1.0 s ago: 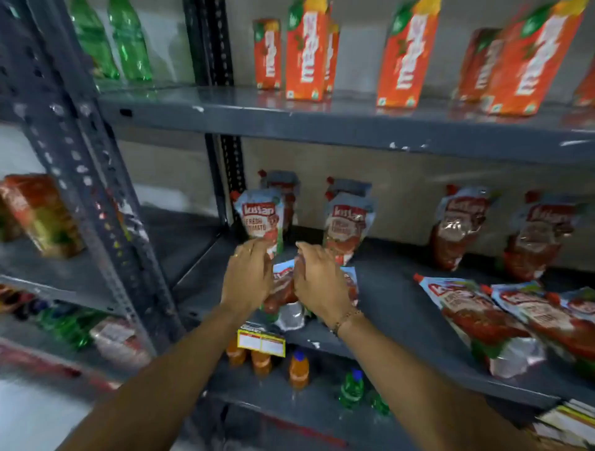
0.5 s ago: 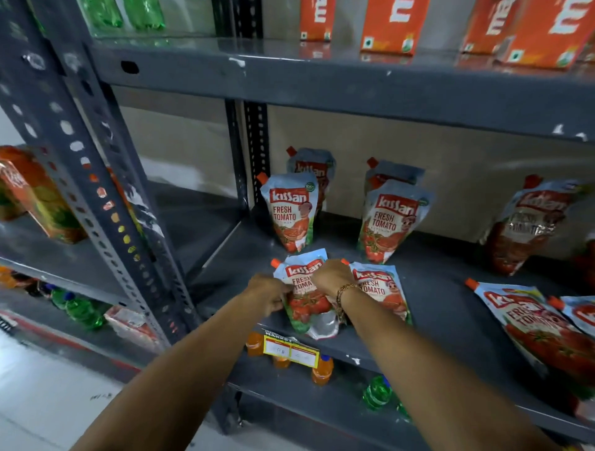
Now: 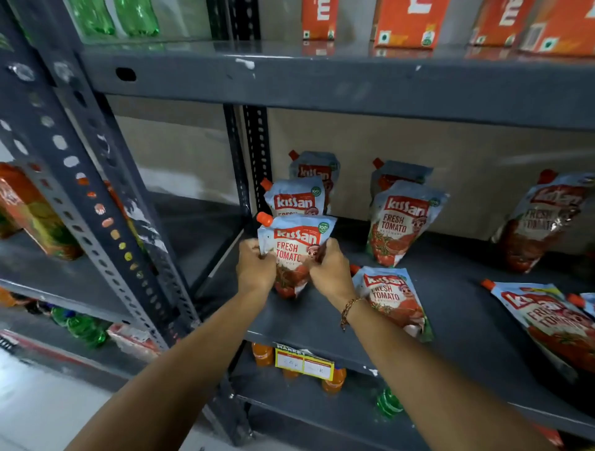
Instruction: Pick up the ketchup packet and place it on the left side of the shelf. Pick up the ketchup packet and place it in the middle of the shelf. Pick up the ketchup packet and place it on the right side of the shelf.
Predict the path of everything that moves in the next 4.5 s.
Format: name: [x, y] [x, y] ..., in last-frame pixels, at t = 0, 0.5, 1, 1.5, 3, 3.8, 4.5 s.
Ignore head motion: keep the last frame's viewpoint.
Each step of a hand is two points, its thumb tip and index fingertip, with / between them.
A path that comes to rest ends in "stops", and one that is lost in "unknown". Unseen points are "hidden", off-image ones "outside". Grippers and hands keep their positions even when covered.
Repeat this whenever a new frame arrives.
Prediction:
small Kissan ketchup pouch: [392, 299] [381, 306] [381, 266] [344, 262] stops
large Kissan ketchup pouch: [552, 327] [552, 327] [552, 327] [520, 335] [594, 295] stops
left hand: [271, 257]/[266, 248] [379, 296]/[380, 297] [367, 269]/[350, 267] [502, 313]/[513, 318] outside outside outside
right hand: [306, 257]/[315, 248] [393, 287]/[404, 279] [403, 266]/[414, 244] [553, 306]/[557, 307] outside outside outside

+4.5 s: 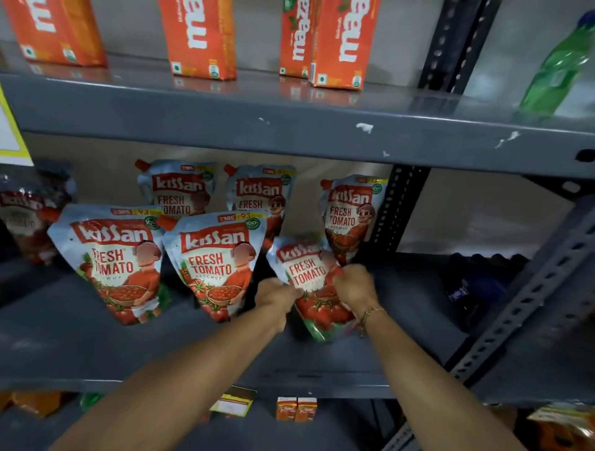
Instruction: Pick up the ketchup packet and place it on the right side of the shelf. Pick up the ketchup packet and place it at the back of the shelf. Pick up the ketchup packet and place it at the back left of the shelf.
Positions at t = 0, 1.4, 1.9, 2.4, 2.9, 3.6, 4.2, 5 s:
large Kissan ketchup pouch: [113, 262] [113, 262] [113, 262] [113, 262] [113, 262] [113, 262] [148, 258] [152, 250]
large Kissan ketchup pouch: [216, 264] [216, 264] [216, 264] [223, 265] [257, 266] [264, 266] stops
large Kissan ketchup pouch: [313, 285] [355, 264] [360, 261] [360, 270] stops
left hand: [304, 292]/[296, 289] [339, 228]/[338, 232] [257, 247]/[275, 251] [194, 240]/[200, 245] [232, 233]/[231, 249] [97, 250]/[82, 269] [131, 232]/[133, 236] [33, 293]/[28, 291]
right hand: [337, 272]/[332, 282] [396, 238]/[398, 233] [345, 265]/[364, 239] [253, 240]/[245, 236] [291, 241]/[282, 241] [172, 251]/[180, 246] [193, 231]/[175, 234] [142, 280]/[130, 283]

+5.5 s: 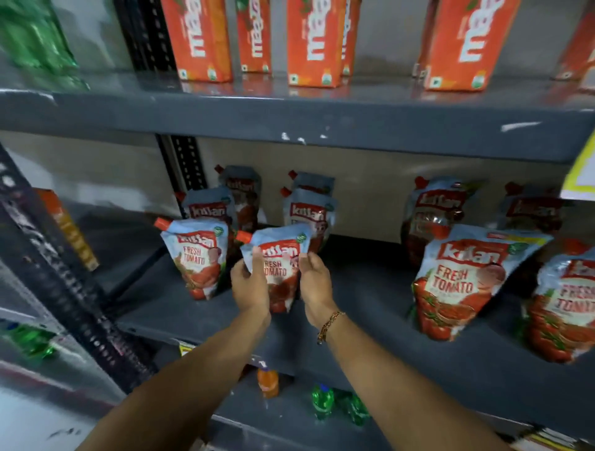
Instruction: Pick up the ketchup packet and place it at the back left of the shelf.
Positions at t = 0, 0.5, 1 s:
small Kissan ketchup pouch: [279, 267] [295, 265] [296, 261]
left hand: [255, 248]/[260, 262] [280, 241]/[280, 257] [199, 261]/[210, 272]
right hand: [301, 256]/[291, 251] [323, 250]/[308, 253] [298, 278]/[289, 282]

